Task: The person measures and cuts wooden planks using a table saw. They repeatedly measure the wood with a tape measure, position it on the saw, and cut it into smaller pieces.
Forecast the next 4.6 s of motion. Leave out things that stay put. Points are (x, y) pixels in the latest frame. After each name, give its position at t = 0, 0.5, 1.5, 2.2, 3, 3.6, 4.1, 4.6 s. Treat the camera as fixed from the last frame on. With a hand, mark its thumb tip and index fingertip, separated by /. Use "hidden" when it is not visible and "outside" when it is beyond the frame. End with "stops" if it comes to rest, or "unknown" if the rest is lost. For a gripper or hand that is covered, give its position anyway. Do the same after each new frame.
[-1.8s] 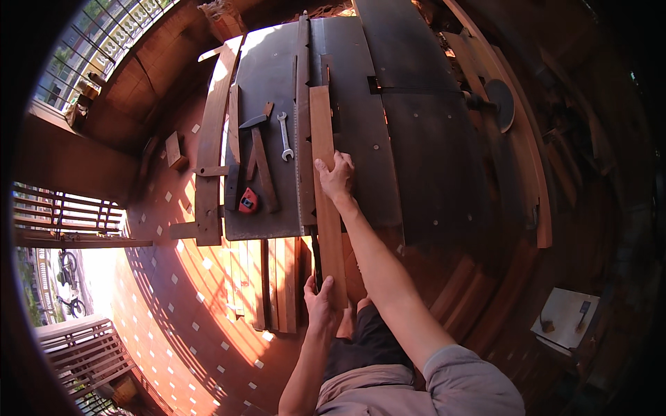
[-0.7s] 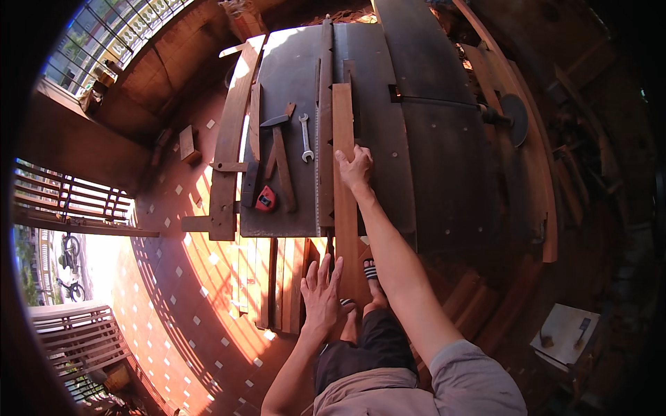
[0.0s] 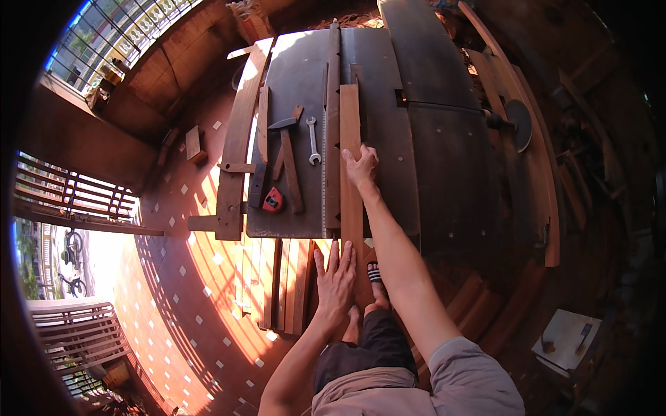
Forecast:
light wooden plank: (352, 191) (351, 178) (350, 157) (352, 141) (350, 123) (349, 111) (349, 101) (349, 91)
left hand: (349, 274)/(352, 248) (348, 264)/(352, 236) (345, 246)/(351, 206) (340, 232)/(347, 189) unknown
right hand: (344, 150)/(362, 144) (346, 154)/(363, 149) (361, 182)/(357, 186) (428, 205)/(425, 207) unknown

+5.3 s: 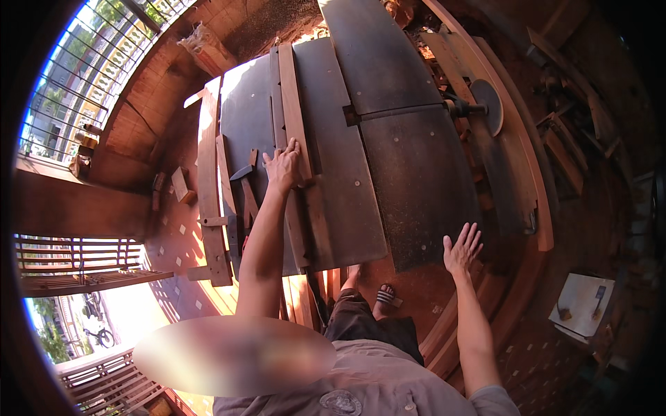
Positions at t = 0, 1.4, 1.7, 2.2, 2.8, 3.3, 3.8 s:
light wooden plank: (292, 109) (290, 80) (289, 73) (288, 60) (287, 47) (274, 46) (297, 55)
left hand: (300, 185)/(295, 143) (296, 151)/(292, 111) (294, 143)/(291, 105) (289, 122)/(289, 88) (295, 77)/(282, 73) (284, 57)/(279, 63) (278, 88)/(283, 99)

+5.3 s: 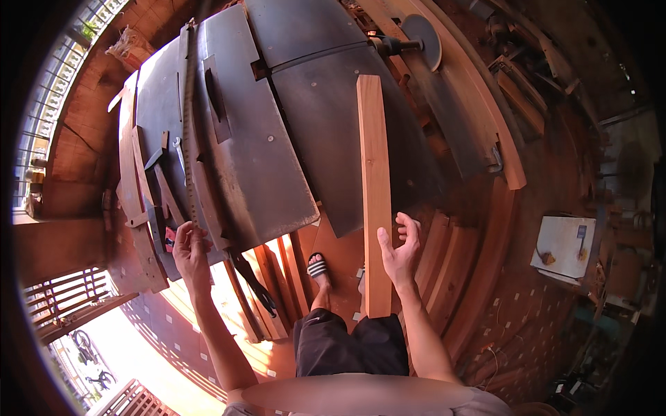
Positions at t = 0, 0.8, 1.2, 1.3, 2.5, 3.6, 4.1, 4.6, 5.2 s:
light wooden plank: (376, 192) (376, 202) (377, 202) (377, 203) (377, 204) (377, 203) (377, 204) (377, 204) (377, 217)
long steel ruler: (187, 135) (386, 200) (385, 197) (383, 196) (383, 195) (379, 195) (379, 194) (379, 195) (381, 264)
left hand: (199, 228)/(200, 224) (345, 200)/(345, 197) (359, 197)/(356, 193) (358, 196)/(357, 192) (355, 194)/(356, 191) (349, 211)/(346, 205) (354, 196)/(355, 195) (353, 197)/(354, 195) (355, 267)/(355, 264)
right hand: (380, 230)/(399, 214) (402, 200)/(399, 193) (398, 198)/(396, 191) (399, 198)/(396, 191) (397, 197)/(395, 191) (397, 198)/(397, 192) (398, 197)/(397, 191) (397, 197)/(395, 191) (398, 262)/(398, 258)

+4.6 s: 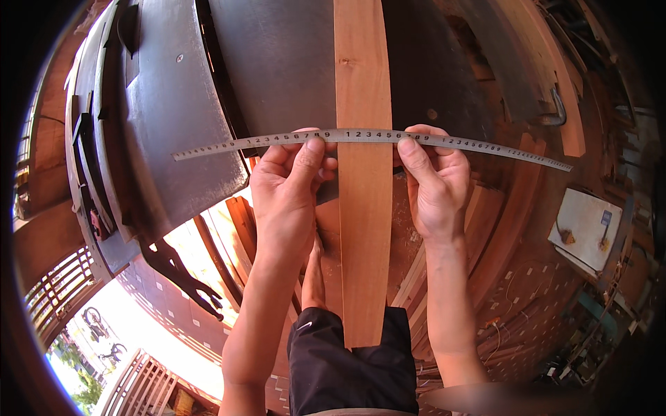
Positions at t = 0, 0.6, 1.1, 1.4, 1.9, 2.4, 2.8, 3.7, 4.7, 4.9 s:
light wooden plank: (365, 153) (365, 178) (366, 198) (367, 201) (364, 199) (234, 337) (365, 129) (411, 110) (449, 153) (451, 153)
long steel ruler: (373, 135) (370, 264) (370, 266) (370, 265) (374, 264) (436, 346) (85, 206) (123, 119) stops
wooden-handled hammer: (95, 166) (95, 166) (95, 166) (95, 166) (95, 166) (95, 166) (95, 166) (88, 159) (113, 6) (115, 4)
left hand: (313, 139)/(319, 134) (320, 272)/(323, 262) (322, 276)/(325, 264) (323, 277)/(327, 265) (321, 276)/(326, 267) (253, 394)/(253, 382) (162, 306)/(166, 296) (115, 171)/(116, 175) (116, 9)/(119, 10) (119, 7)/(121, 6)
right hand: (407, 140)/(404, 129) (400, 264)/(401, 256) (403, 272)/(401, 263) (402, 271)/(402, 262) (403, 273)/(403, 264) outside/(281, 408) (336, 277)/(396, 246) (431, 273)/(464, 236) (445, 314)/(481, 283) (446, 315)/(479, 284)

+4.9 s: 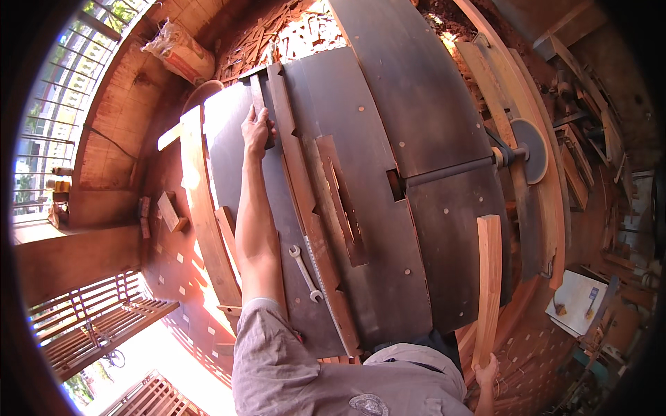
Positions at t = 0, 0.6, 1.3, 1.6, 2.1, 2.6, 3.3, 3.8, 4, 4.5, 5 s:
light wooden plank: (489, 291) (491, 292) (486, 273) (486, 270) (441, 348) (385, 349) (369, 339) (367, 336) (367, 334) (365, 329) (363, 323)
wooden-handled hammer: (258, 100) (258, 104) (257, 242) (265, 273) (267, 280) stops
left hand: (266, 109)/(261, 103) (266, 113)/(258, 107) (270, 263)/(268, 252) (287, 294)/(271, 285) (426, 392)/(426, 381) (402, 395)/(401, 387) (400, 401)/(386, 383) (389, 395)/(381, 382) (388, 394)/(383, 380) (387, 388)/(381, 375) (386, 384)/(380, 369)
right hand: (476, 368)/(492, 354) (480, 368)/(493, 356) (475, 332)/(497, 323) (476, 323)/(495, 316) (438, 383)/(437, 368) (394, 373)/(391, 357) (356, 331)/(372, 311) (353, 322)/(368, 303) (352, 319)/(367, 300) (349, 310)/(364, 295) (345, 297)/(362, 279)

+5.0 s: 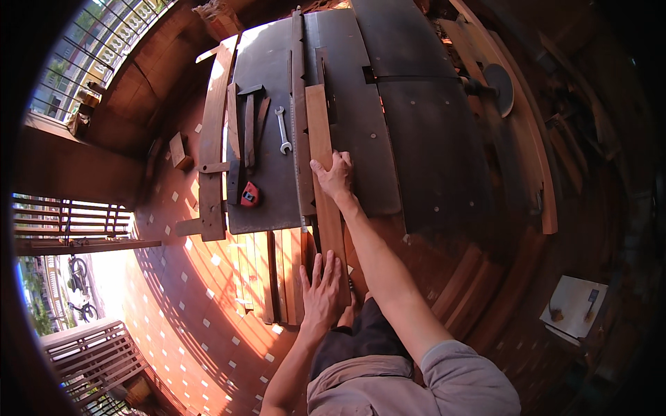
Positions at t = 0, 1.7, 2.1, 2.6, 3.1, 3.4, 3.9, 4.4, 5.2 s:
light wooden plank: (326, 189) (325, 168) (325, 151) (320, 138) (318, 123) (319, 110) (317, 97) (313, 80) (313, 54)
left hand: (343, 295)/(337, 259) (332, 260)/(333, 233) (333, 257)/(331, 214) (327, 231)/(327, 190) (324, 215)/(322, 166) (320, 202)/(319, 152) (316, 183)/(318, 135) (312, 162)/(313, 117) (309, 124)/(313, 86)
right hand: (313, 162)/(332, 152) (316, 151)/(334, 143) (319, 152)/(336, 147) (330, 164)/(331, 168) (376, 225)/(372, 235) (423, 251)/(418, 262) (446, 285)/(440, 296) (444, 292)/(436, 302) (449, 291)/(439, 301)

